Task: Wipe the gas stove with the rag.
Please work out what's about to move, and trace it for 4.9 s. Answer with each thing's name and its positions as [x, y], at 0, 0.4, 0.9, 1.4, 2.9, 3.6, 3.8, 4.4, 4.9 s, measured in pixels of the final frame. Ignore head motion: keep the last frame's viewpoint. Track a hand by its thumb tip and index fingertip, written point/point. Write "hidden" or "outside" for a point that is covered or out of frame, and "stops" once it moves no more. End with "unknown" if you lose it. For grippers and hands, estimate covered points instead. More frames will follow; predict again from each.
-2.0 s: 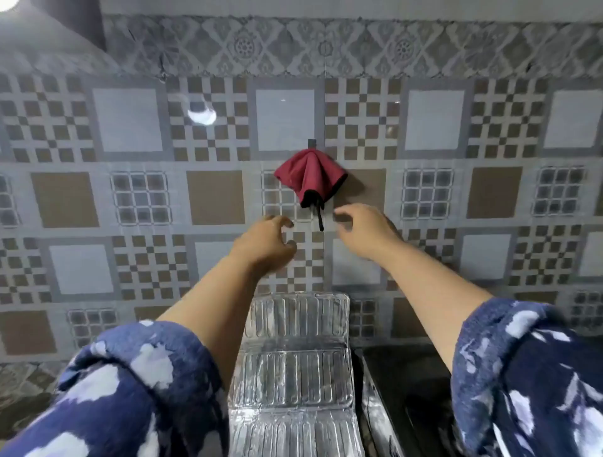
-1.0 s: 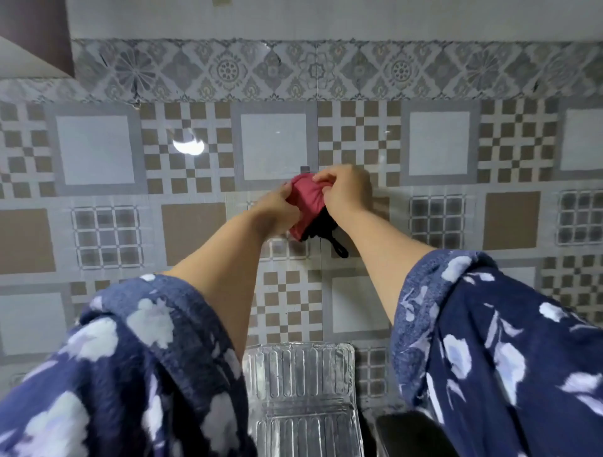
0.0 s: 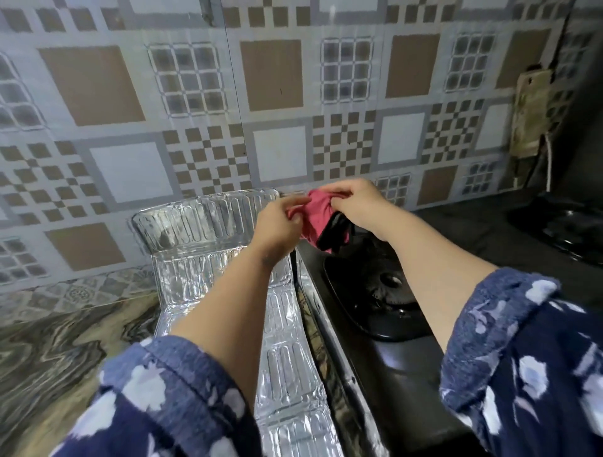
red rag with black loop: [320, 217] [375, 259] [413, 390] [443, 391] [512, 361] [558, 320] [556, 320] [543, 309] [602, 298]
left hand: [296, 216]/[308, 199] [341, 258]/[357, 244] [374, 381]/[386, 350] [411, 402]/[382, 350] [456, 395]/[424, 349] [513, 355]/[486, 319] [514, 361]/[486, 327] [520, 369]/[487, 344] [591, 320]/[567, 307]
right hand: [332, 202]/[316, 191] [384, 247]/[372, 224] [424, 348]/[395, 335] [406, 386]/[385, 355] [489, 357]/[467, 327] [541, 315]/[521, 291] [509, 331]/[504, 296] [513, 307]/[496, 285] [578, 300]/[549, 280]

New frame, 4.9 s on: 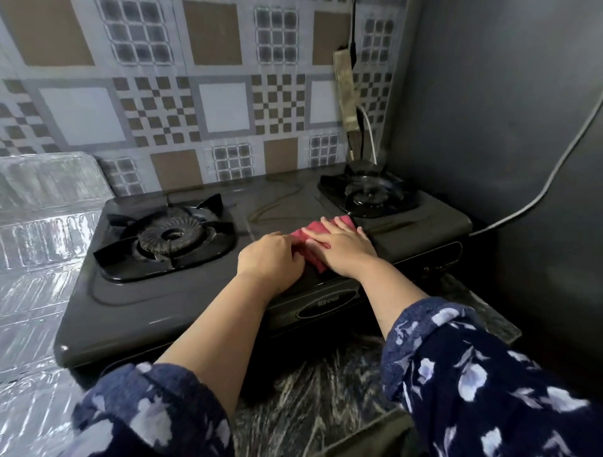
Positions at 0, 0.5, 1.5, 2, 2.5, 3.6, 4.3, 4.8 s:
red rag with black loop: [320, 236] [401, 225] [360, 232] [316, 226] [293, 205] [256, 202] [290, 206] [282, 178]
left hand: [297, 251]/[297, 245] [356, 236]/[347, 230] [323, 242]/[328, 230] [273, 235]/[274, 234] [265, 204]/[266, 206] [230, 212]/[238, 212] [260, 209]/[263, 210] [273, 186]/[275, 179]
right hand: [306, 239]/[301, 227] [399, 222]/[390, 213] [352, 233]/[360, 218] [300, 230]/[309, 213] [275, 210]/[280, 197] [238, 206]/[232, 202] [280, 205]/[276, 198] [270, 189]/[261, 178]

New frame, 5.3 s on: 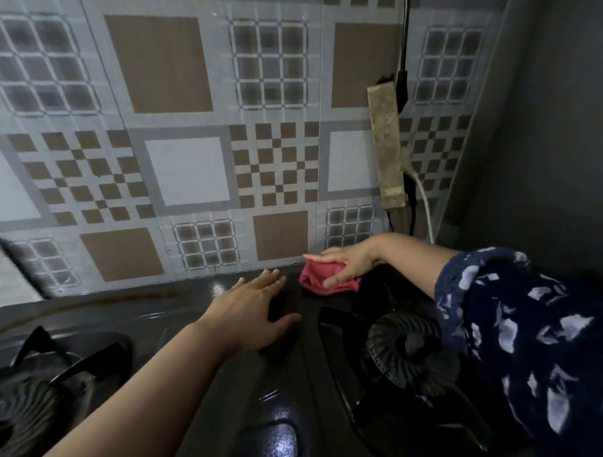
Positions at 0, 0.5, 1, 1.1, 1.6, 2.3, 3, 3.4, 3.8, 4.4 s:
red rag with black loop: [327, 277] [374, 262] [414, 266] [423, 268] [438, 253] [224, 315] [153, 308] [51, 320] outside [111, 303]
left hand: [300, 312]/[290, 267] [309, 324]/[297, 274] [306, 322]/[292, 275] [307, 322]/[293, 276] [318, 318]/[313, 265] [142, 349]/[157, 322] [37, 344]/[23, 322] outside outside outside
right hand: [321, 288]/[306, 253] [372, 268]/[365, 245] [417, 269]/[414, 251] [425, 268]/[422, 258] [437, 248]/[426, 231] [186, 323]/[197, 294] [123, 322]/[144, 285] [33, 339]/[33, 309] outside [85, 314]/[105, 284]

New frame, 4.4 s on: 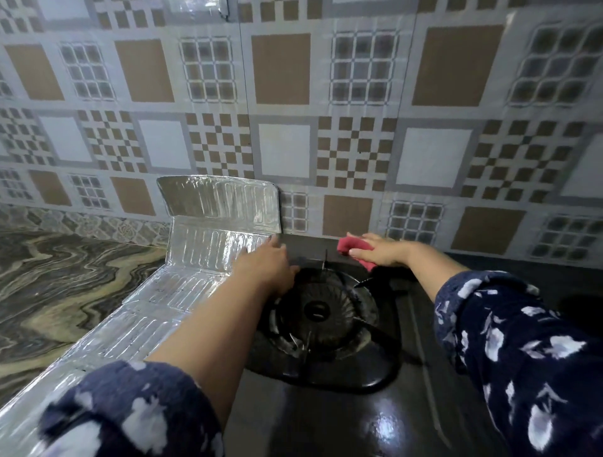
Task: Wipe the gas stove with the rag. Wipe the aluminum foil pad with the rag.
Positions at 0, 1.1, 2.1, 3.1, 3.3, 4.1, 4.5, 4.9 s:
red rag with black loop: [355, 250] outside outside outside outside [41, 451] outside [41, 418]
left hand: [301, 263]/[285, 241] [287, 444]/[301, 381] outside outside outside outside outside outside
right hand: [345, 252]/[346, 235] outside/[371, 399] outside outside outside outside/[49, 410] outside [3, 428]/[37, 386]

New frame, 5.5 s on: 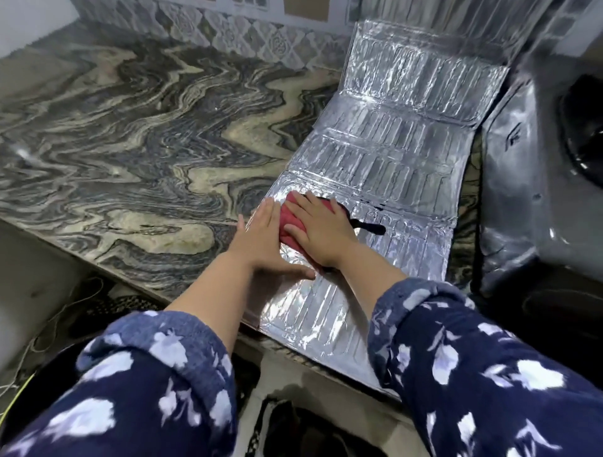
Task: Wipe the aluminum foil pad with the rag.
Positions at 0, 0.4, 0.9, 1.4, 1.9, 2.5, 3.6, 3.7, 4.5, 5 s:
red rag with black loop: [305, 223] [315, 194] [331, 228] [371, 275] [365, 246] [384, 254] [324, 244] [327, 256] [319, 222] [355, 281]
ribbed aluminum foil pad: [386, 151] [386, 151] [386, 151] [386, 151] [377, 169] [368, 175] [362, 198] [363, 202] [368, 207] [365, 225]
left hand: [315, 275]/[277, 198] [314, 271]/[281, 200] [308, 296]/[274, 221] [313, 280]/[273, 224] [321, 248]/[291, 206] [313, 258]/[284, 215] [290, 291]/[268, 238] [289, 300]/[266, 246] [290, 310]/[264, 254] [307, 333]/[284, 255]
right hand: [287, 223]/[286, 197] [299, 191]/[306, 168] [313, 227]/[324, 199] [353, 275]/[361, 243] [346, 240]/[362, 214] [363, 248]/[384, 223] [306, 246]/[308, 218] [309, 261]/[306, 231] [303, 221]/[306, 197] [337, 282]/[336, 250]

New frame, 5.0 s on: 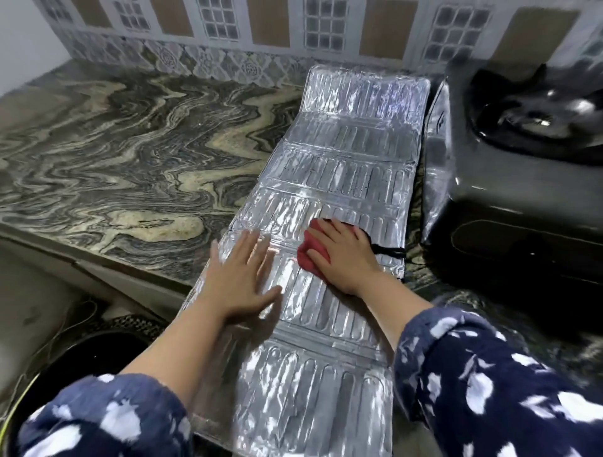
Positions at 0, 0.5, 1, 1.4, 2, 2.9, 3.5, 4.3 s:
red rag with black loop: [325, 248] [344, 245] [343, 211] [357, 175] [309, 177] [314, 157] [326, 162] [303, 144]
ribbed aluminum foil pad: [330, 201] [331, 200] [329, 195] [328, 194] [316, 196] [315, 194] [318, 198] [331, 209]
left hand: [285, 286]/[263, 229] [309, 265]/[288, 240] [313, 212]/[306, 187] [311, 209]/[304, 181] [302, 216]/[296, 186] [284, 196]/[256, 164] [286, 197]/[258, 165] [299, 160]/[285, 138]
right hand: [309, 248]/[308, 224] [327, 242]/[333, 219] [329, 206]/[336, 187] [344, 169]/[355, 155] [297, 173]/[300, 158] [302, 153]/[309, 138] [314, 157]/[323, 141] [290, 138]/[295, 126]

